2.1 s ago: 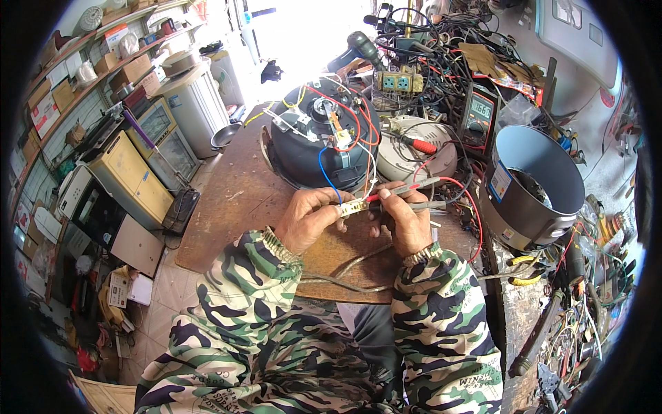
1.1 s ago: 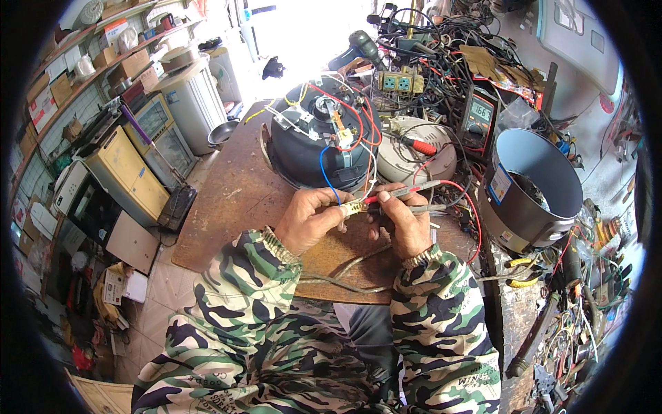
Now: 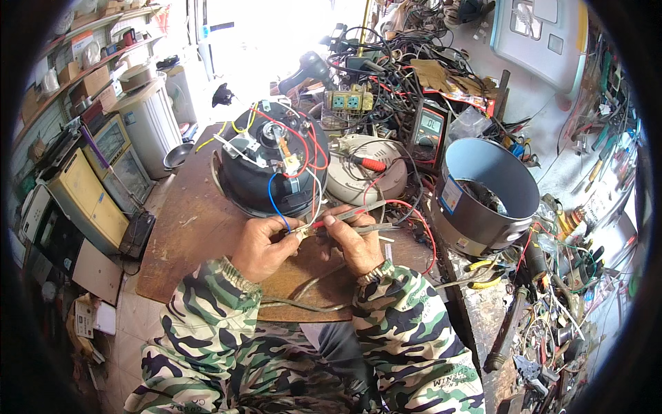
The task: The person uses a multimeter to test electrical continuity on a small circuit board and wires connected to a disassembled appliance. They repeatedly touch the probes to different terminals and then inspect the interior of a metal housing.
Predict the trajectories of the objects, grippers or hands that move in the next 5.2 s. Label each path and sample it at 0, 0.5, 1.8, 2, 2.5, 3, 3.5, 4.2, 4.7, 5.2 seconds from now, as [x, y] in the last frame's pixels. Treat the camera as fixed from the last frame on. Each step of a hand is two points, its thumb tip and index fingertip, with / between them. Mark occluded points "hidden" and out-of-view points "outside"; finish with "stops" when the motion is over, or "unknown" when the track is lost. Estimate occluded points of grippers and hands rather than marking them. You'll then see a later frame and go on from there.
red multimeter probe: [349, 214] [347, 214] [352, 215] [361, 209] [384, 224] [376, 222] stops
black multimeter probe: [354, 230] [351, 230] [355, 230] [364, 225] [377, 234] [357, 240] stops
grey metal cooker housing: [487, 197] [487, 197] [487, 197] [487, 197] [487, 197] [487, 197] [494, 176] stops
right hand: [332, 219]/[323, 220] [333, 220]/[324, 220] [339, 216]/[330, 219] [349, 210]/[340, 212] [377, 218]/[375, 224] [406, 179]/[408, 185] [431, 147]/[438, 146] stops

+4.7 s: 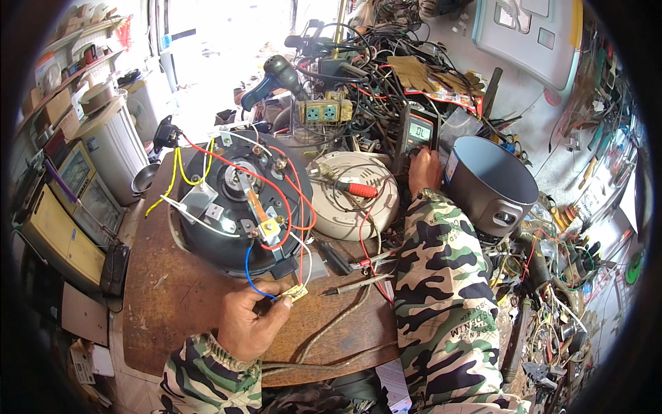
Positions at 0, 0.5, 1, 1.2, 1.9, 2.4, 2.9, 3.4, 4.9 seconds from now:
small circuit board with wires: [294, 293] [295, 292] [293, 281] [298, 277] [309, 273] [308, 277] [307, 277] [307, 276] [293, 277]
red multimeter probe: [371, 260] [371, 260] [371, 260] [371, 260] [362, 281] [347, 288] [337, 289] [373, 263] [350, 253]
black multimeter probe: [355, 286] [355, 286] [355, 286] [355, 286] [356, 297] [341, 300] [331, 298] [370, 281] [354, 267]
left hand: [288, 302]/[289, 292] [291, 300]/[293, 289] [289, 290]/[293, 280] [292, 284]/[296, 275] [309, 291]/[310, 271] [316, 307]/[319, 274] [312, 299]/[314, 284] [304, 285]/[312, 277] [291, 282]/[293, 278]
right hand: [414, 157]/[420, 154] [414, 156]/[422, 154] [404, 198]/[408, 189] [393, 261]/[382, 237] [368, 291]/[352, 278] [342, 309]/[327, 293] [335, 316]/[343, 310] [374, 261]/[372, 263] [339, 264]/[328, 259]

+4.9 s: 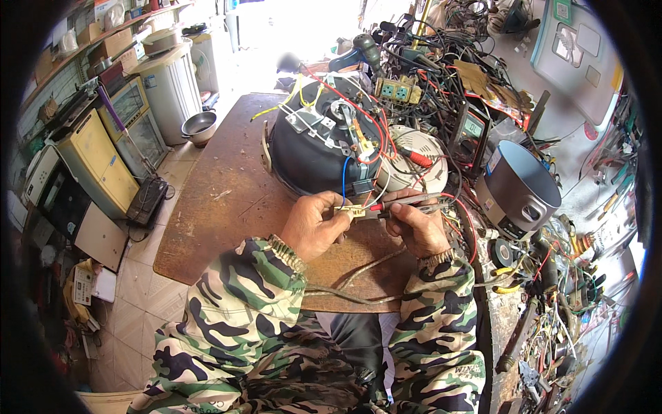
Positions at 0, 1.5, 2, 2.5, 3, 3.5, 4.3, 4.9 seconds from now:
red multimeter probe: [405, 201] [399, 207] [399, 207] [399, 208] [393, 208] [398, 208] stops
black multimeter probe: [407, 212] [402, 221] [401, 221] [401, 222] [394, 221] [400, 222] stops
right hand: [397, 204]/[387, 201] [392, 207]/[376, 205] [389, 208]/[375, 205] [389, 209]/[376, 207] [382, 211]/[368, 206] [388, 209]/[374, 206] stops

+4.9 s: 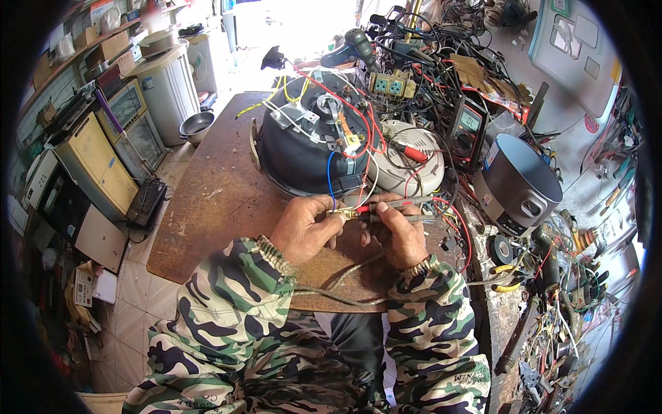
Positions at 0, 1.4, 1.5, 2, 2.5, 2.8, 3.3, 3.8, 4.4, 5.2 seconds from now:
red multimeter probe: [394, 204] [413, 200] [417, 196] [413, 200] [405, 221] [397, 219] stops
black multimeter probe: [397, 218] [415, 214] [410, 192] [404, 191] [400, 202] stops
right hand: [384, 204]/[368, 204] [406, 198]/[395, 193] [415, 187]/[397, 192] [409, 188]/[390, 202] [391, 198]/[393, 200] [375, 214]/[377, 212] [381, 222]/[384, 220] [379, 221]/[380, 220] [384, 205]/[375, 202] [377, 209]/[369, 207]

